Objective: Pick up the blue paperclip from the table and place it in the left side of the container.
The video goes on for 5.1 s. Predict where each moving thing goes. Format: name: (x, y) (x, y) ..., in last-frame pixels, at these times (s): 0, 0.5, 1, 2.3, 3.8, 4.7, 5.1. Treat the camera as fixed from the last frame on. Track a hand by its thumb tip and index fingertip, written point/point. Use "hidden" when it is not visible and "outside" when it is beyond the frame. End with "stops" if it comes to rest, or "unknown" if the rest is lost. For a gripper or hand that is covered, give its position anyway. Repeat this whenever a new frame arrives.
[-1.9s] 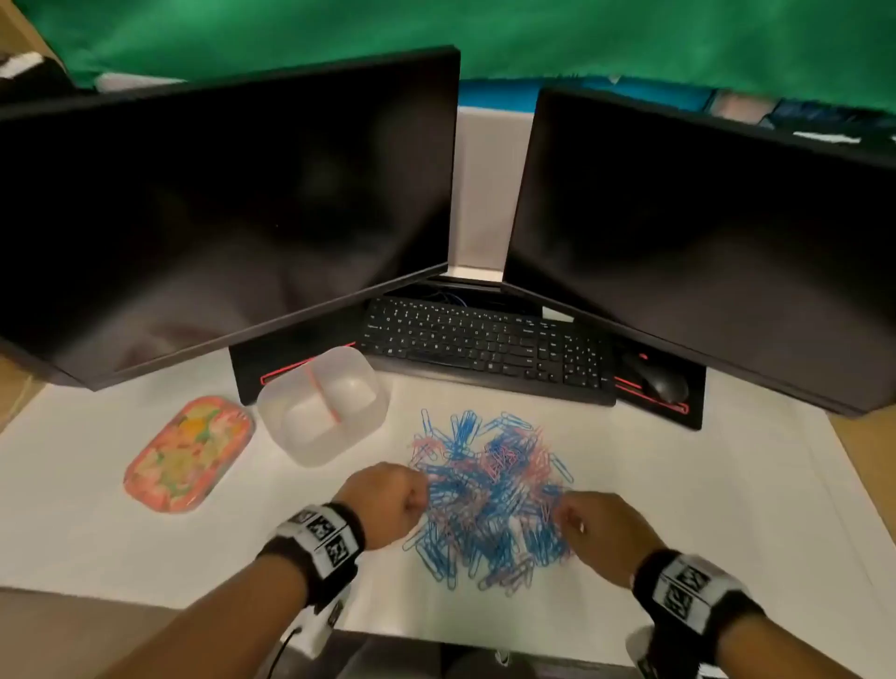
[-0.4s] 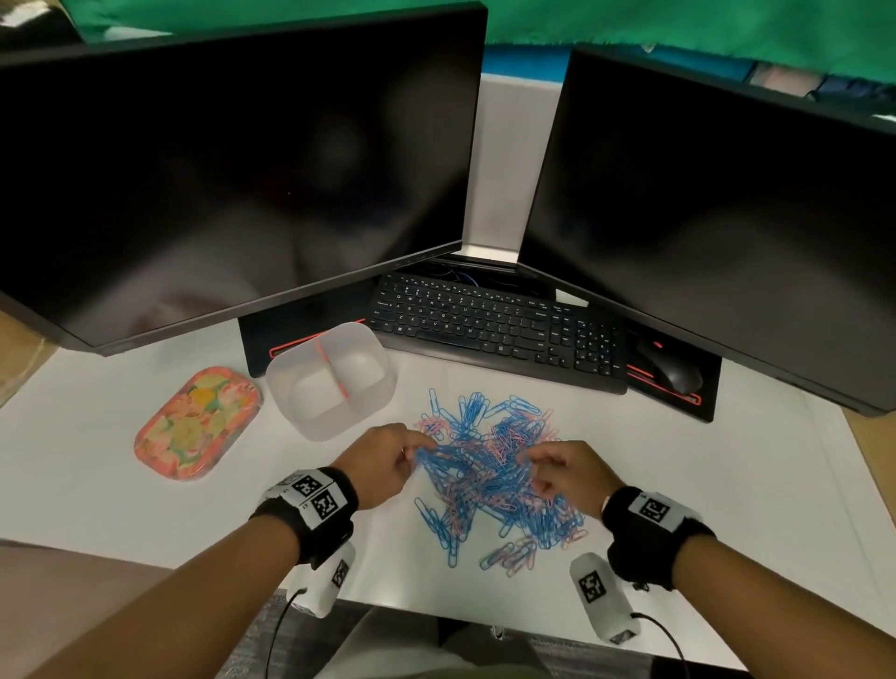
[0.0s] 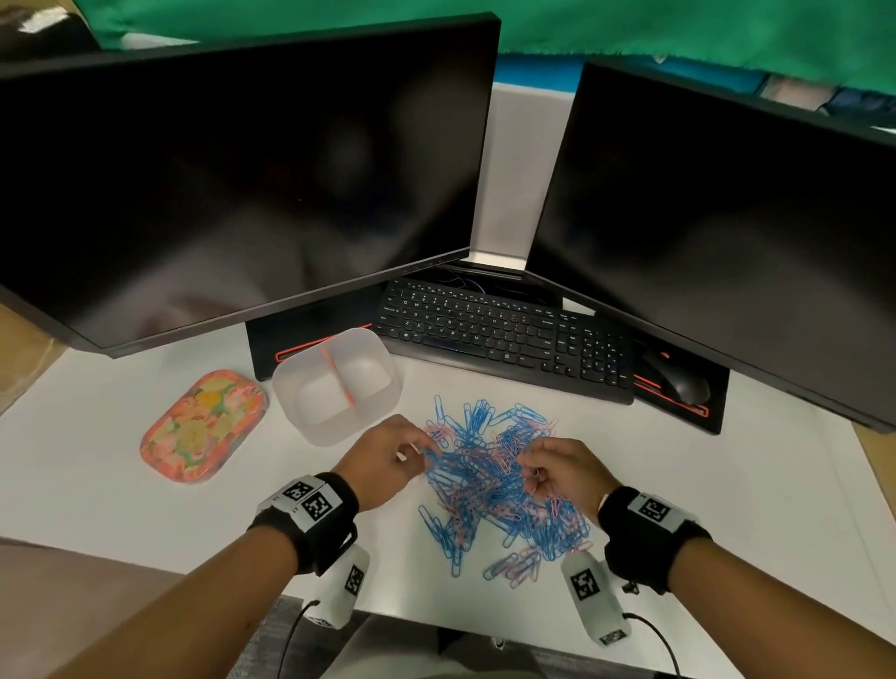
small bunch of blue paperclips: (433, 456) (406, 425) (315, 383) (320, 402) (320, 402) (320, 402) hidden
left hand: (428, 459)/(441, 459) (392, 401)/(408, 404) (301, 364)/(307, 365) (424, 506)/(422, 503) (425, 507)/(429, 510) (399, 489)/(403, 492) (332, 394)/(355, 396)
right hand: (522, 458)/(525, 470) (480, 448)/(472, 444) (363, 388)/(355, 386) (461, 527)/(477, 522) (484, 505)/(490, 526) (474, 564)/(452, 557) (418, 469)/(419, 474)

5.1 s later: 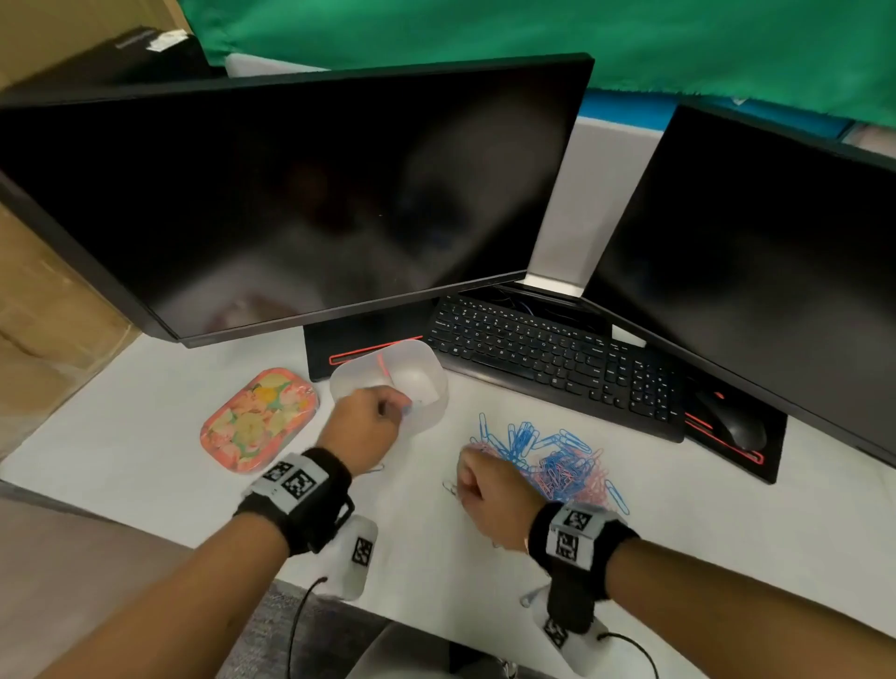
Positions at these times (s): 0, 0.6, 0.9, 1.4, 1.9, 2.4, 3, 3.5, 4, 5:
few blue paperclips: hidden hidden hidden hidden hidden hidden hidden hidden (570, 437) (589, 457)
left hand: (390, 402)/(410, 406) (334, 394)/(347, 395) (354, 468)/(368, 456) (377, 477)/(374, 472) (366, 387)/(373, 389) (476, 415)/(483, 422) (483, 421)/(472, 419) (485, 422)/(496, 424) (500, 406)/(518, 407) (512, 416)/(515, 428)
right hand: (467, 485)/(471, 490) (386, 377)/(372, 374) (397, 372)/(378, 368) (485, 441)/(468, 431) (553, 483)/(536, 479) (609, 485)/(591, 482) (585, 443)/(571, 430) (593, 446)/(574, 433) (593, 442)/(573, 433) (573, 442)/(567, 440)

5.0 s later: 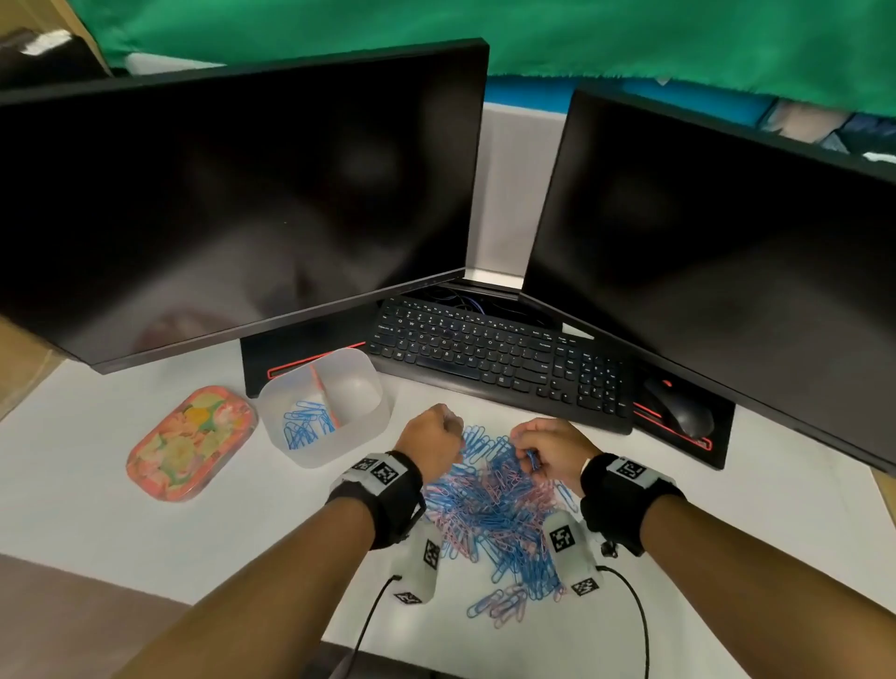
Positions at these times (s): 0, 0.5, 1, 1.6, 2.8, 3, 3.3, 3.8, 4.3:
few blue paperclips: (532, 458) (396, 450) hidden hidden hidden hidden hidden hidden hidden
blue paperclip: hidden hidden hidden hidden (391, 524) (391, 524) (392, 527) (399, 507) hidden
left hand: (452, 421)/(457, 434) (291, 397)/(301, 407) (298, 400)/(318, 401) (450, 525)/(465, 518) (385, 455)/(401, 451) (395, 488)/(415, 473) (385, 517)/(390, 512) (395, 504)/(416, 498) (409, 513)/(404, 527)
right hand: (516, 443)/(511, 442) (382, 435)/(364, 433) (360, 394)/(346, 382) (519, 572)/(516, 573) (502, 530)/(483, 516) (505, 530)/(486, 529) (486, 539)/(482, 549) (472, 562)/(456, 559) (464, 581)/(466, 590)

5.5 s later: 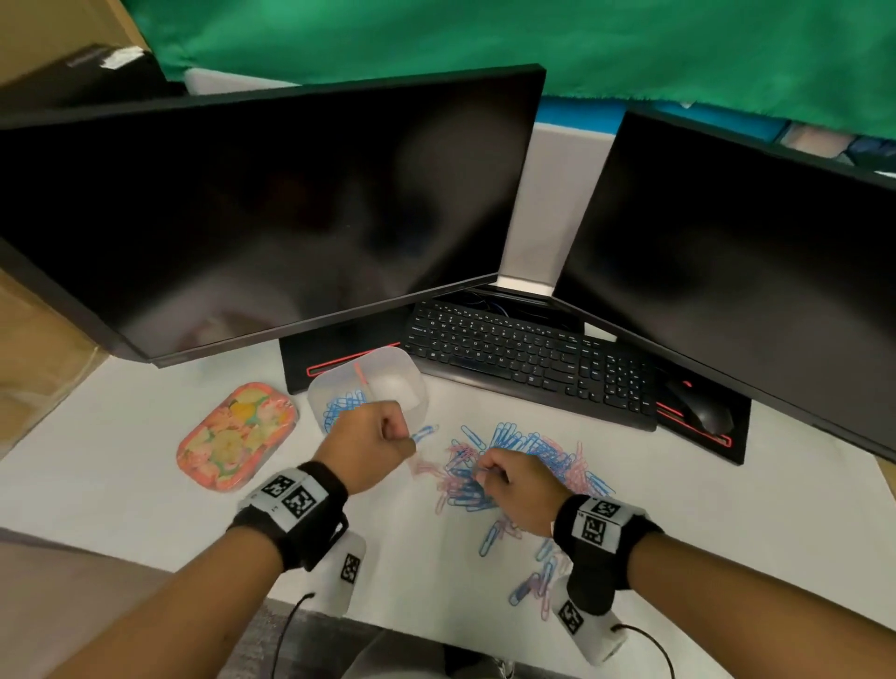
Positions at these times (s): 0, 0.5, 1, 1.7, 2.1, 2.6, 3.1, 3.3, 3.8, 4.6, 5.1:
blue paperclip: (424, 433) (358, 399) hidden hidden hidden hidden hidden hidden hidden hidden hidden
few blue paperclips: hidden hidden hidden hidden (522, 596) (528, 553) (534, 514) (543, 518) (564, 529) hidden hidden
left hand: (407, 444)/(401, 446) (354, 401)/(346, 391) (341, 365)/(344, 365) (483, 498)/(479, 500) (485, 530)/(481, 529) (457, 505)/(475, 500) (454, 484)/(468, 476) (449, 478)/(467, 487) (475, 503)/(477, 503) (459, 485)/(474, 480) (449, 488)/(456, 475)
right hand: (481, 472)/(480, 484) (411, 417)/(406, 425) (366, 396)/(358, 387) (549, 510)/(538, 521) (543, 606)/(535, 606) (528, 567)/(506, 550) (518, 513)/(511, 521) (531, 493)/(521, 498) (567, 534)/(549, 538) (564, 544)/(535, 536) (567, 552)/(544, 553)

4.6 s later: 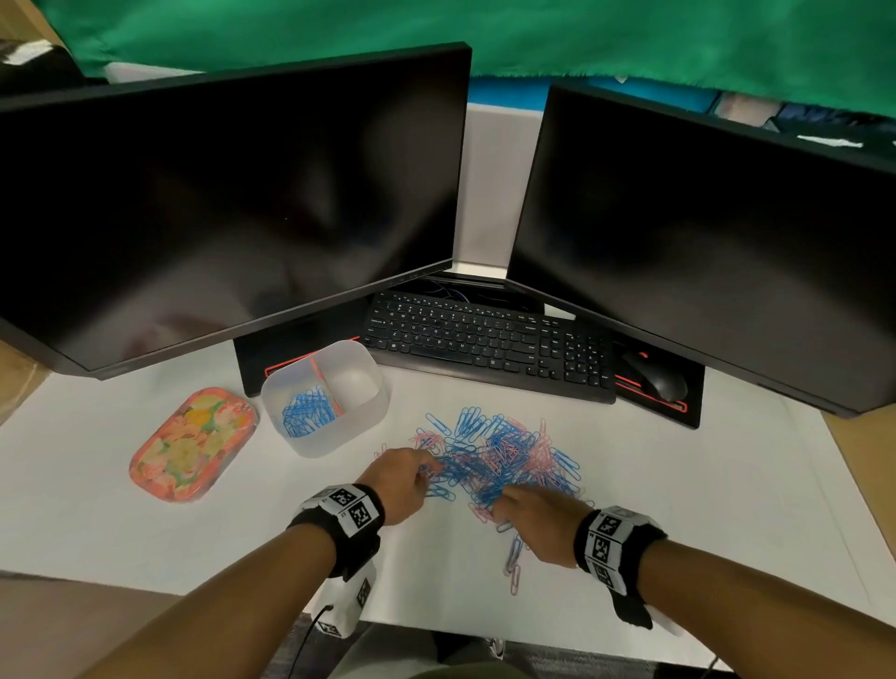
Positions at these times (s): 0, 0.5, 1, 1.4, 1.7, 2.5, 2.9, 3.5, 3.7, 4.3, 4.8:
few blue paperclips: hidden hidden hidden hidden (512, 471) (350, 397) hidden hidden hidden hidden hidden
pile of blue and pink paperclips: (496, 455) (496, 455) (496, 455) (496, 455) (496, 455) (496, 455) (496, 455) (496, 455) (484, 456) (501, 464) (509, 467)
left hand: (423, 472)/(439, 466) (413, 476)/(420, 463) (431, 489)/(430, 486) (436, 493)/(433, 491) (426, 472)/(441, 461) (289, 393)/(297, 387) (271, 400)/(287, 404) (423, 480)/(440, 458) (446, 503)/(473, 461) (478, 518)/(501, 467) (483, 507)/(512, 463)
right hand: (529, 519)/(502, 514) (532, 526)/(511, 529) (526, 521)/(501, 519) (504, 508)/(503, 513) (493, 480)/(490, 486) (342, 384)/(334, 381) (317, 386)/(305, 372) (512, 453)/(496, 449) (516, 503)/(503, 463) (542, 534)/(552, 491) (549, 541)/(541, 474)

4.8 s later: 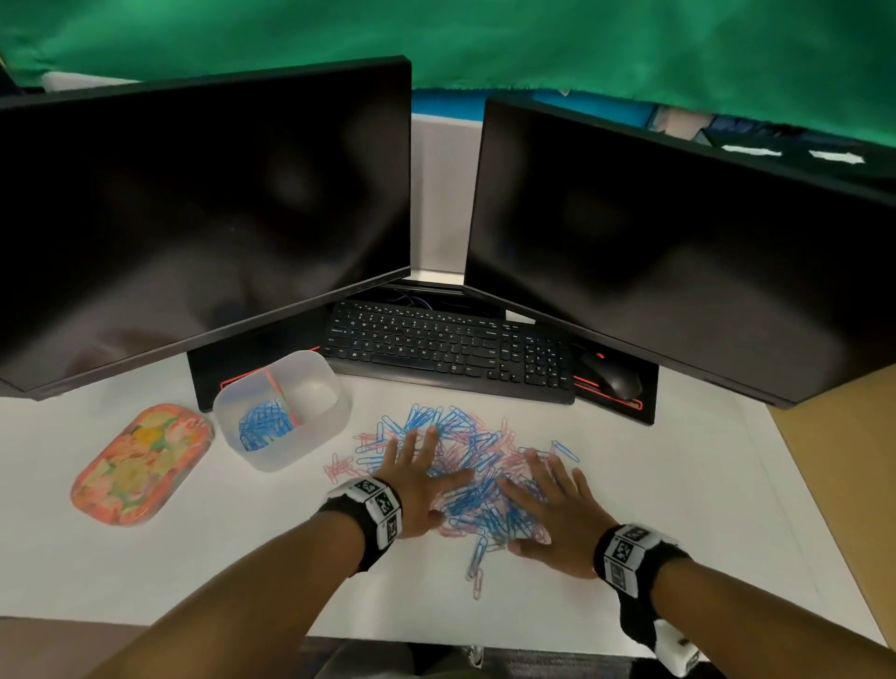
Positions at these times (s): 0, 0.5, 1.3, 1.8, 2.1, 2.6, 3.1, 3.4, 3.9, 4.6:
few blue paperclips: hidden hidden hidden (506, 490) (486, 479) (469, 554) (415, 502) (382, 470) (325, 414) hidden
pile of blue and pink paperclips: (466, 470) (446, 468) stops
left hand: (444, 512)/(473, 467) (471, 513)/(472, 512) (454, 491)/(473, 491) (392, 454)/(407, 458) (389, 489)/(385, 491) (378, 504)/(382, 506) (375, 491)/(394, 477) (367, 476)/(379, 480) (256, 409)/(274, 408) (301, 417)/(320, 413)
right hand: (509, 543)/(501, 476) (504, 527)/(524, 534) (523, 512)/(510, 502) (502, 480)/(500, 479) (482, 495)/(478, 495) (483, 540)/(469, 552) (479, 520)/(462, 521) (438, 469)/(440, 495) (308, 401)/(295, 407) (361, 408)/(347, 415)

